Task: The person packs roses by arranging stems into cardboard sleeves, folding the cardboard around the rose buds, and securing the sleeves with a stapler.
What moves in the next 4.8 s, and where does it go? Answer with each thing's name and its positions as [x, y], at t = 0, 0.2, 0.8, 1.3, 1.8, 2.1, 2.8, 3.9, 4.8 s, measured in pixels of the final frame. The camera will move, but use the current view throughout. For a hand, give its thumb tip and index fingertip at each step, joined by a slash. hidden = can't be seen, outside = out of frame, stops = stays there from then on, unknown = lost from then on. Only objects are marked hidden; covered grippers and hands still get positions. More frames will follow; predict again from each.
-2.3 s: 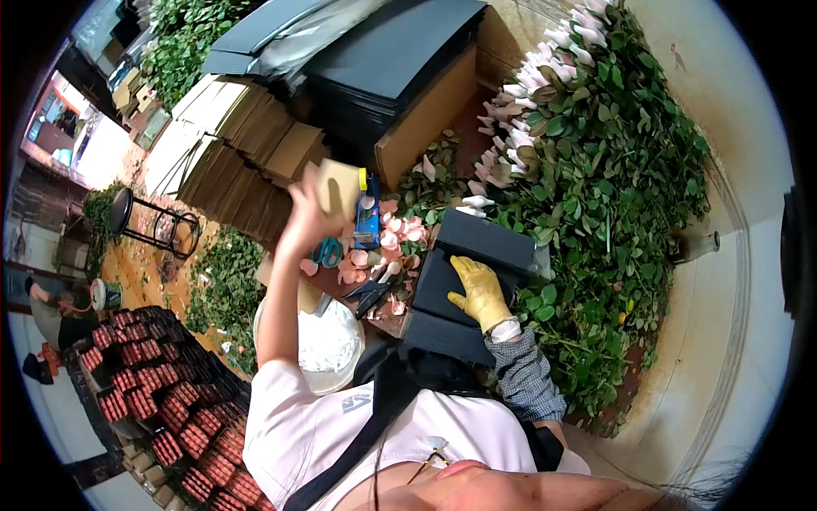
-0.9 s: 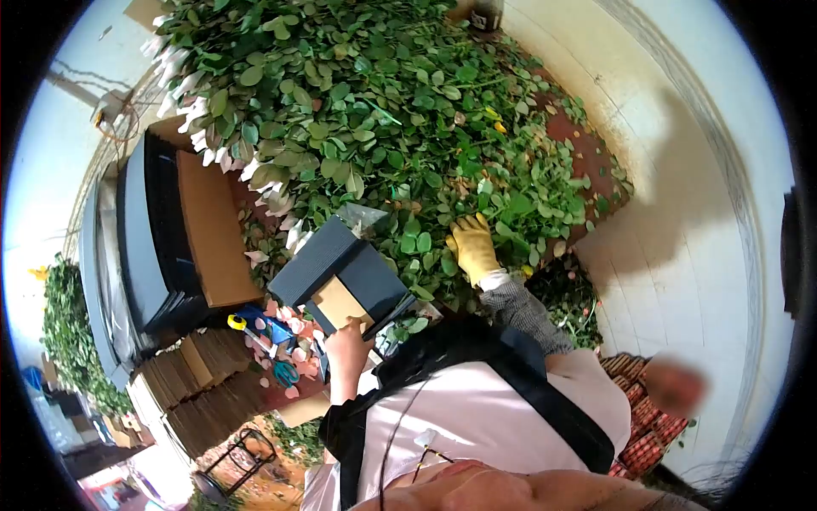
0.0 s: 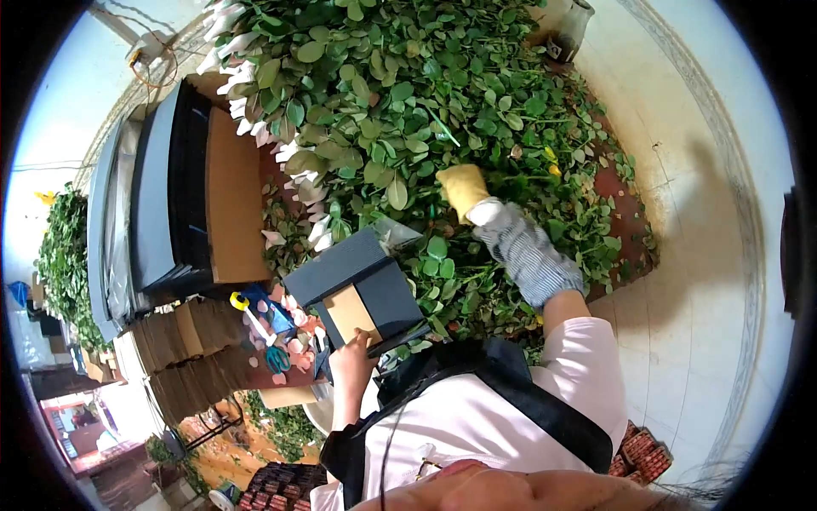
long-stemmed rose with white net: [428, 204] [482, 148] [495, 224] [495, 224] hidden hidden hidden hidden hidden
long-stemmed pink rose: hidden hidden hidden [437, 187] [377, 167] [454, 285] [457, 310] [457, 310] hidden
white mesh bud net: hidden hidden hidden hidden [195, 179] [338, 328] [363, 343] [363, 343] hidden
left hand: [376, 357]/[364, 334] [376, 357]/[363, 334] [375, 359]/[364, 334] [375, 357]/[361, 335] [379, 357]/[363, 342] [338, 326]/[343, 316] [367, 349]/[362, 336] [366, 348]/[357, 341] [361, 338]/[361, 318]
right hand: [452, 185]/[451, 184] [524, 139]/[518, 126] [486, 191]/[480, 173] [454, 186]/[454, 188] [447, 172]/[428, 161] [514, 265]/[495, 260] [456, 197]/[450, 182] [493, 272]/[477, 273] [501, 286]/[503, 266]

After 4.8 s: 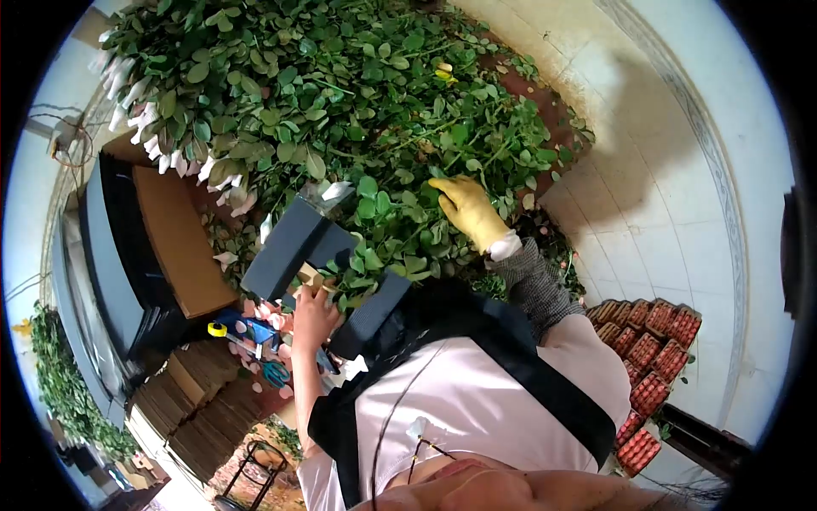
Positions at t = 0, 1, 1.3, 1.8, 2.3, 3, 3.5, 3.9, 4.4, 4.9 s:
long-stemmed pink rose: hidden hidden hidden hidden [348, 82] [320, 132] [360, 154] [381, 223] stops
long-stemmed open pink rose: hidden hidden hidden hidden [342, 75] [311, 128] [342, 138] [366, 217] stops
white mesh bud net: hidden hidden hidden hidden hidden hidden [262, 211] [298, 273] [297, 280] [296, 281]
white mesh bud net: hidden hidden hidden hidden hidden hidden [280, 254] [306, 286] hidden hidden
left hand: [334, 307]/[325, 289] [333, 311]/[324, 296] [332, 310]/[323, 296] [332, 311]/[322, 296] [331, 310]/[321, 295] [331, 311]/[320, 295] [331, 309]/[319, 296] [330, 313]/[316, 302] [330, 310]/[315, 297] [324, 307]/[300, 293]
right hand: [440, 200]/[432, 181] [304, 112]/[291, 98] [311, 136]/[303, 116] [394, 62]/[381, 46] [450, 48]/[442, 36] [317, 137]/[315, 128] [404, 115]/[397, 119] [407, 217]/[395, 205] [387, 213]/[385, 207] [388, 212]/[388, 210]

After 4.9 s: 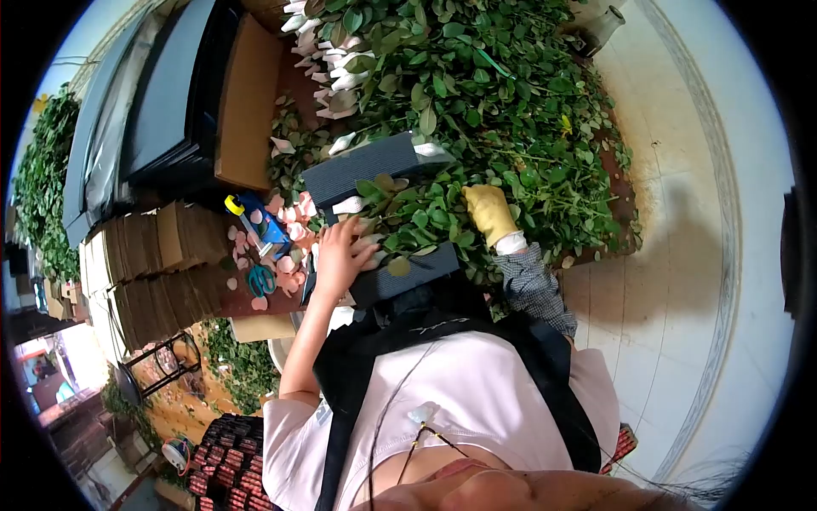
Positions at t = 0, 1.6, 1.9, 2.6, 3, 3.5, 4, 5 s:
long-stemmed open pink rose: [447, 195] [442, 192] [440, 189] [450, 197] [450, 202] [497, 166] [542, 182] [508, 219]
white mesh bud net: [347, 206] [300, 235] hidden hidden hidden hidden hidden hidden
left hand: [371, 244]/[356, 218] [282, 238]/[288, 242] [300, 291]/[284, 287] [367, 230]/[359, 215] [358, 238]/[362, 218] [374, 247]/[358, 221] [376, 239]/[360, 200] [435, 245]/[414, 212]
right hand: [469, 198]/[468, 196] [471, 198]/[476, 207] [471, 191]/[472, 207] [470, 202]/[473, 204] [471, 201]/[472, 203] [539, 179]/[528, 162] [594, 202]/[592, 187] [557, 220]/[539, 201]

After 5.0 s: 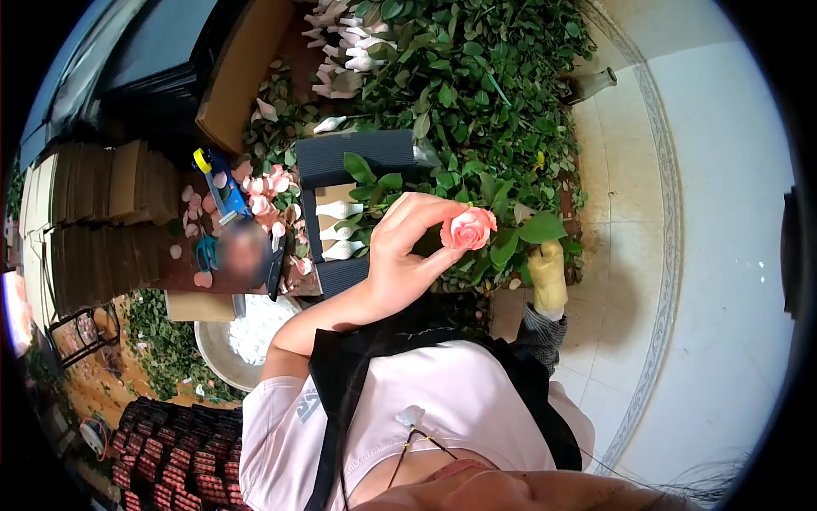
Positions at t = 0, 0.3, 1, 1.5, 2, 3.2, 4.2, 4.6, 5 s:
long-stemmed open pink rose: [511, 233] [508, 234] [537, 153] [474, 179] stops
long-stemmed pink rose: hidden hidden hidden hidden [473, 102] [510, 123] [441, 203] stops
white mesh bud net: hidden hidden hidden hidden hidden [386, 94] [349, 165] [334, 197] [332, 197]
left hand: [460, 243]/[457, 207] [456, 243]/[454, 210] [348, 216]/[345, 198] [350, 219]/[355, 202] [344, 242]/[349, 213] [350, 239]/[342, 203] stops
right hand: [533, 243]/[522, 223] [522, 238]/[513, 219] [565, 165]/[554, 154] [482, 185]/[473, 170] [516, 122]/[521, 116] [591, 200]/[592, 191] [469, 195]/[471, 183] [454, 207]/[456, 204] [446, 118]/[444, 116]

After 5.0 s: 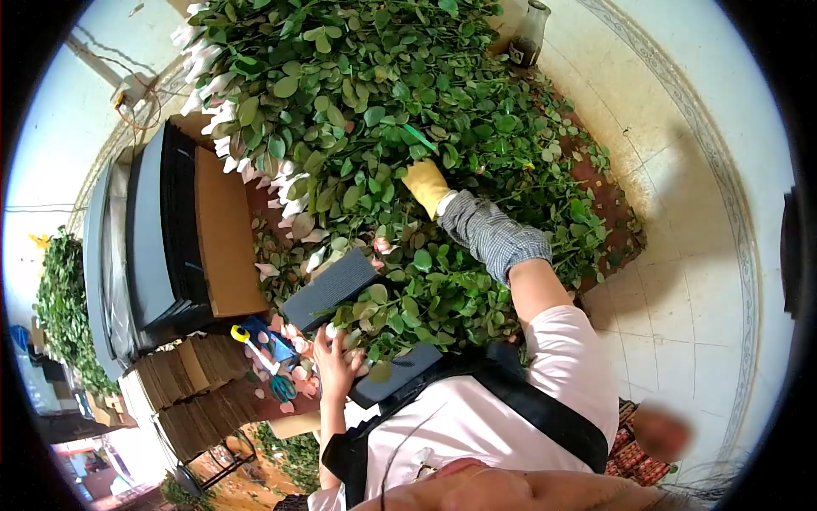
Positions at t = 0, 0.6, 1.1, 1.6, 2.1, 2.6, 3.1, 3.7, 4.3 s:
long-stemmed pink rose: [408, 189] [410, 221] [411, 198] [411, 181] [401, 205] [412, 274] [420, 278] [426, 259] [367, 286]
white mesh bud net: hidden hidden hidden [275, 246] [294, 277] [319, 304] [328, 309] [337, 268] [306, 295]
left hand: [361, 353]/[342, 330] [363, 355]/[343, 332] [358, 354]/[341, 329] [360, 353]/[341, 330] [362, 351]/[341, 331] [362, 351]/[341, 333] [360, 355]/[342, 336] [358, 355]/[338, 335] [354, 373]/[348, 375]
right hand: [412, 182]/[411, 180] [414, 217]/[409, 215] [429, 161]/[420, 154] [445, 157]/[444, 158] [491, 158]/[465, 147] [494, 251]/[480, 243] [505, 258]/[500, 256] [497, 276]/[480, 263] [376, 362]/[374, 349]

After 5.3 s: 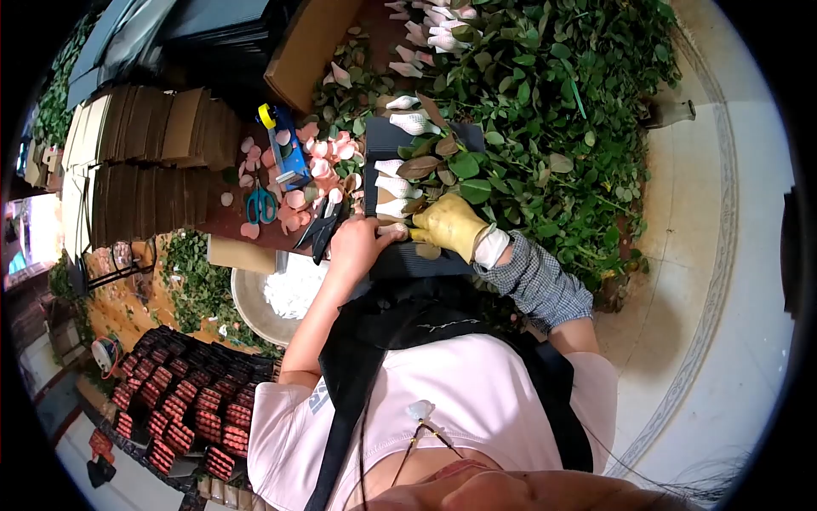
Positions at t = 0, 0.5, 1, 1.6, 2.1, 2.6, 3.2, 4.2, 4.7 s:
long-stemmed pink rose: [500, 167] [500, 167] [500, 167] [500, 167] [500, 167] [500, 167] [509, 160] [490, 203] [490, 185]
white mesh bud net: [393, 231] [303, 198] hidden hidden hidden hidden hidden hidden hidden
white mesh bud net: [411, 123] [411, 123] [411, 123] [411, 123] [411, 123] [411, 123] [421, 117] [376, 189] hidden
left hand: [396, 233]/[377, 227] [306, 208]/[305, 216] [387, 207]/[379, 204] [386, 180]/[377, 182] [384, 181]/[367, 177] [371, 172]/[375, 171] [354, 164]/[350, 163] [330, 188]/[328, 201] [266, 284]/[236, 273]
right hand: [415, 235]/[426, 227] [410, 236]/[405, 225] [422, 214]/[428, 209] [425, 198]/[428, 189] [418, 180]/[425, 173] [420, 176]/[425, 171] [437, 141]/[448, 123] [435, 193]/[432, 182] [436, 190]/[441, 157]

